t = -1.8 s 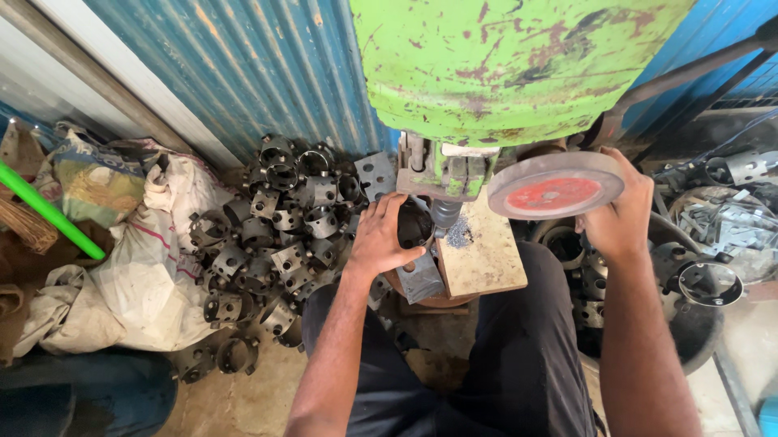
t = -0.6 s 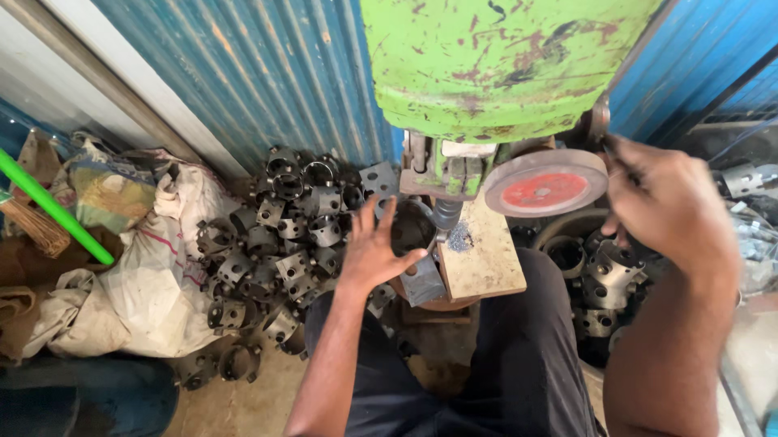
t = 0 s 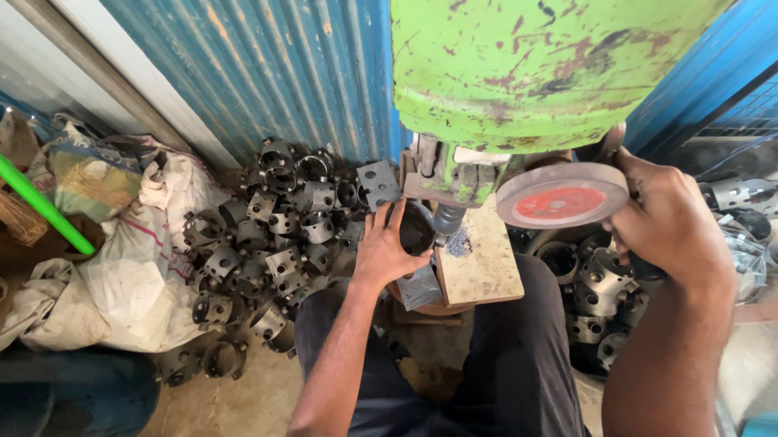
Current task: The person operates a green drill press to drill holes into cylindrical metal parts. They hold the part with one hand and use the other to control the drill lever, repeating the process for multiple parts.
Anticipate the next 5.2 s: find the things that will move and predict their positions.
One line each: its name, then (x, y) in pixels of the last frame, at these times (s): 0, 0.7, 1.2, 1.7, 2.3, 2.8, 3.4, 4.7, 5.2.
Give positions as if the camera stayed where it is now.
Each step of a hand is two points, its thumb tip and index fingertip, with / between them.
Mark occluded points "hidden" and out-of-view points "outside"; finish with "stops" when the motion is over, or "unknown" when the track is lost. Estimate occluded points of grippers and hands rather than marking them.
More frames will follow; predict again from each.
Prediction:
metal cylindrical collar with studs: (411, 229) (410, 228) (410, 229) (410, 229) (411, 228) (409, 229) (408, 230) (410, 228) (264, 237)
drill press feed lever with black knobs: (614, 149) (613, 152) (613, 151) (609, 147) (610, 148) (604, 145) (606, 144) (629, 158) (635, 156)
left hand: (427, 255)/(400, 196) (427, 255)/(400, 197) (426, 256)/(399, 196) (426, 256)/(402, 196) (426, 259)/(400, 197) (426, 257)/(399, 196) (428, 241)/(401, 197) (424, 263)/(403, 193) (284, 222)/(244, 223)
right hand: (614, 201)/(594, 170) (615, 200)/(593, 172) (604, 202)/(599, 161) (588, 192)/(581, 179) (589, 190)/(587, 166) (587, 194)/(598, 161) (577, 201)/(568, 176) (626, 215)/(616, 197) (710, 146)/(682, 149)

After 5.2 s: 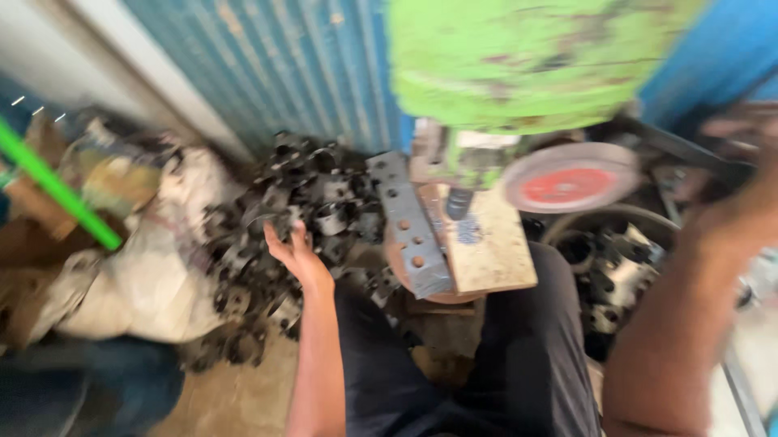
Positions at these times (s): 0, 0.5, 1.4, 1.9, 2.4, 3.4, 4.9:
metal cylindrical collar with studs: hidden hidden (685, 324) (443, 297) (400, 287) (419, 246) (419, 221)
drill press feed lever with black knobs: (650, 136) (650, 138) (643, 134) (635, 136) (639, 132) (635, 126) (642, 123)
left hand: (295, 212)/(257, 214) (660, 289)/(627, 193) (684, 333)/(685, 248) (723, 298)/(722, 228) (751, 306)/(739, 236) (720, 371)/(707, 269) (438, 247)/(416, 191)
right hand: (731, 122)/(700, 127) (682, 238)/(684, 222) (669, 304)/(689, 306) (459, 267)/(459, 256) (418, 260)/(421, 255) (742, 123)/(645, 107) (598, 157)/(616, 108)

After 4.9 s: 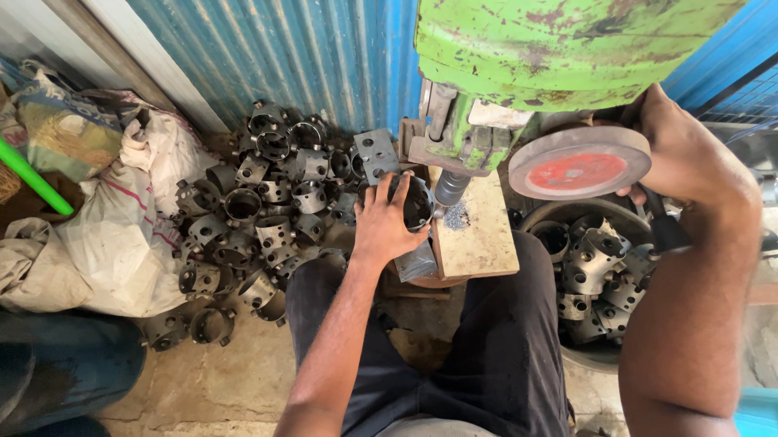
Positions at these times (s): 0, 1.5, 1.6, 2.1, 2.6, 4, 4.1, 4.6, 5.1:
drill press feed lever with black knobs: (637, 119) (631, 123) (631, 121) (628, 117) (627, 115) (620, 107) (618, 107) (622, 108) (626, 115)
left hand: (424, 231)/(406, 174) (424, 232)/(405, 174) (424, 232)/(405, 174) (423, 231)/(405, 173) (422, 232)/(404, 173) (422, 230)/(403, 172) (422, 230)/(403, 172) (422, 230)/(402, 172) (408, 239)/(398, 170)
right hand: (592, 149)/(612, 102) (614, 184)/(604, 136) (593, 167)/(585, 136) (586, 169)/(586, 141) (583, 171)/(580, 149) (578, 162)/(608, 104) (579, 161)/(602, 111) (614, 181)/(602, 117) (622, 172)/(611, 113)

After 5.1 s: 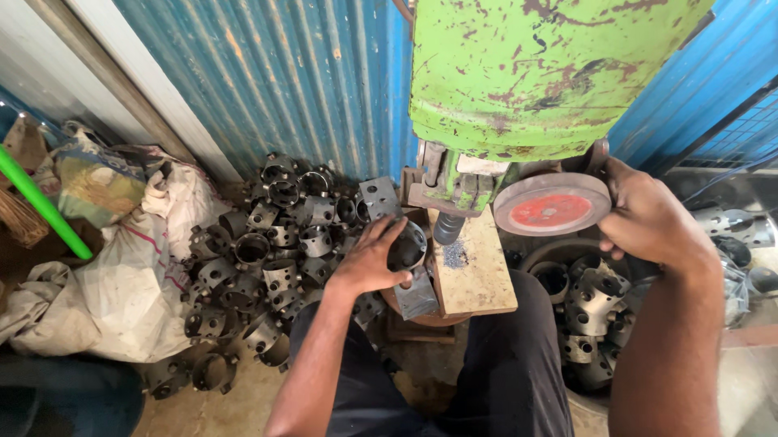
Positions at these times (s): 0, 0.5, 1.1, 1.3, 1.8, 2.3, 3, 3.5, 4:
left hand: (411, 278)/(400, 214) (432, 264)/(392, 211) stops
right hand: (600, 212)/(586, 161) (587, 207)/(584, 176) (594, 210)/(585, 165) (589, 209)/(581, 172) (597, 210)/(586, 182) (566, 206)/(567, 176) (565, 207)/(590, 150) (562, 205)/(584, 155) (560, 208)/(585, 157)

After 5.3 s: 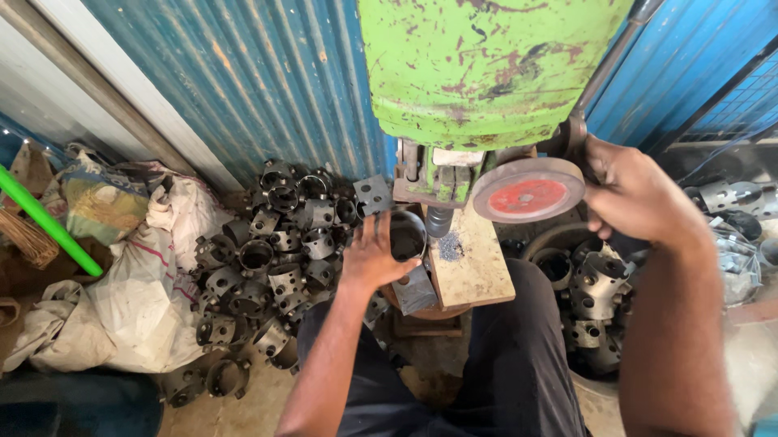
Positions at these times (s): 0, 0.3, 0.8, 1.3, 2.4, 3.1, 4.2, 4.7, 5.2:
right hand: (592, 190)/(573, 163) (593, 192)/(569, 157) (593, 189)/(572, 161) (596, 192)/(570, 159) (551, 186)/(551, 174) (564, 194)/(554, 175) (570, 198)/(557, 192) (574, 197)/(559, 193) (572, 192)/(561, 178)

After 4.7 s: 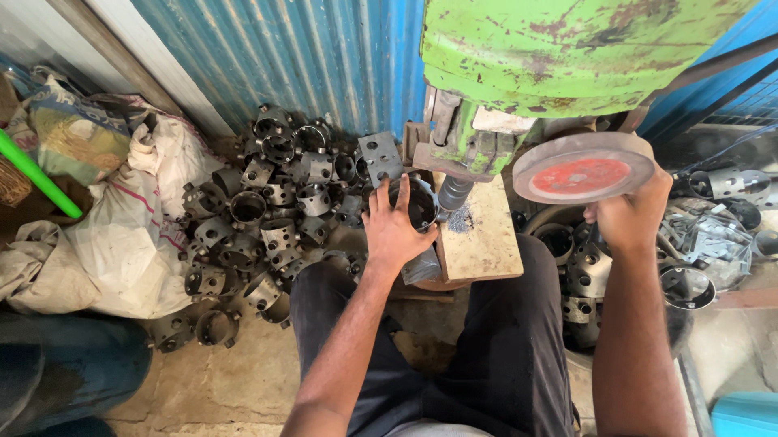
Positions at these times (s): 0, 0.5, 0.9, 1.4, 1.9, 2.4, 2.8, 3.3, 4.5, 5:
drill press feed lever with black knobs: (632, 120) (634, 119) (635, 120) (635, 118) (630, 116) (630, 115) (634, 115) (633, 117) (637, 114) (645, 109)
right hand: (607, 176)/(592, 170) (607, 170)/(597, 154) (606, 169)/(596, 158) (609, 173)/(592, 152) (606, 163)/(587, 149) (597, 157)/(584, 149) (644, 170)/(657, 99) (637, 157)/(644, 83) (644, 181)/(650, 91) (609, 169)/(656, 98)

